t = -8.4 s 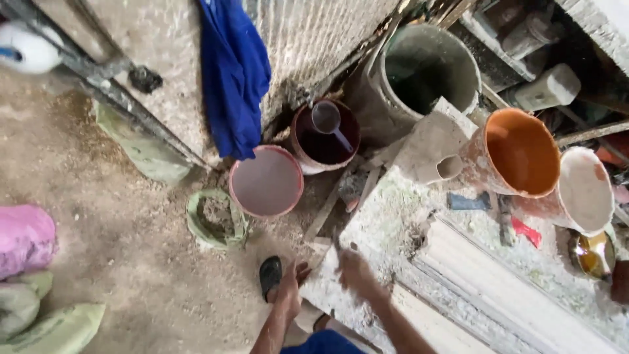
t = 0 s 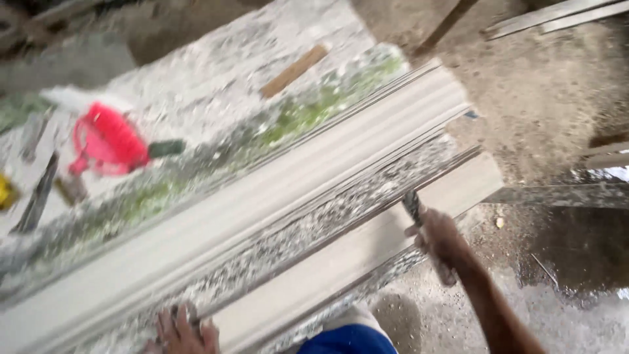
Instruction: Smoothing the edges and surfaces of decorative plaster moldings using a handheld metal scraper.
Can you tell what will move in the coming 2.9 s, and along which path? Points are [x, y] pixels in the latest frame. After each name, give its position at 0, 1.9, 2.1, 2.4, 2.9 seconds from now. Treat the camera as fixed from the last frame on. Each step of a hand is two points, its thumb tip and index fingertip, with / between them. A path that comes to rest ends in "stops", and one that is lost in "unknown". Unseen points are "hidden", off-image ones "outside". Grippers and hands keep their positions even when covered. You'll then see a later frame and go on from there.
metal scraper with wooden handle: [426, 234] outside outside outside outside
right hand: [420, 210]/[410, 221] outside outside outside outside

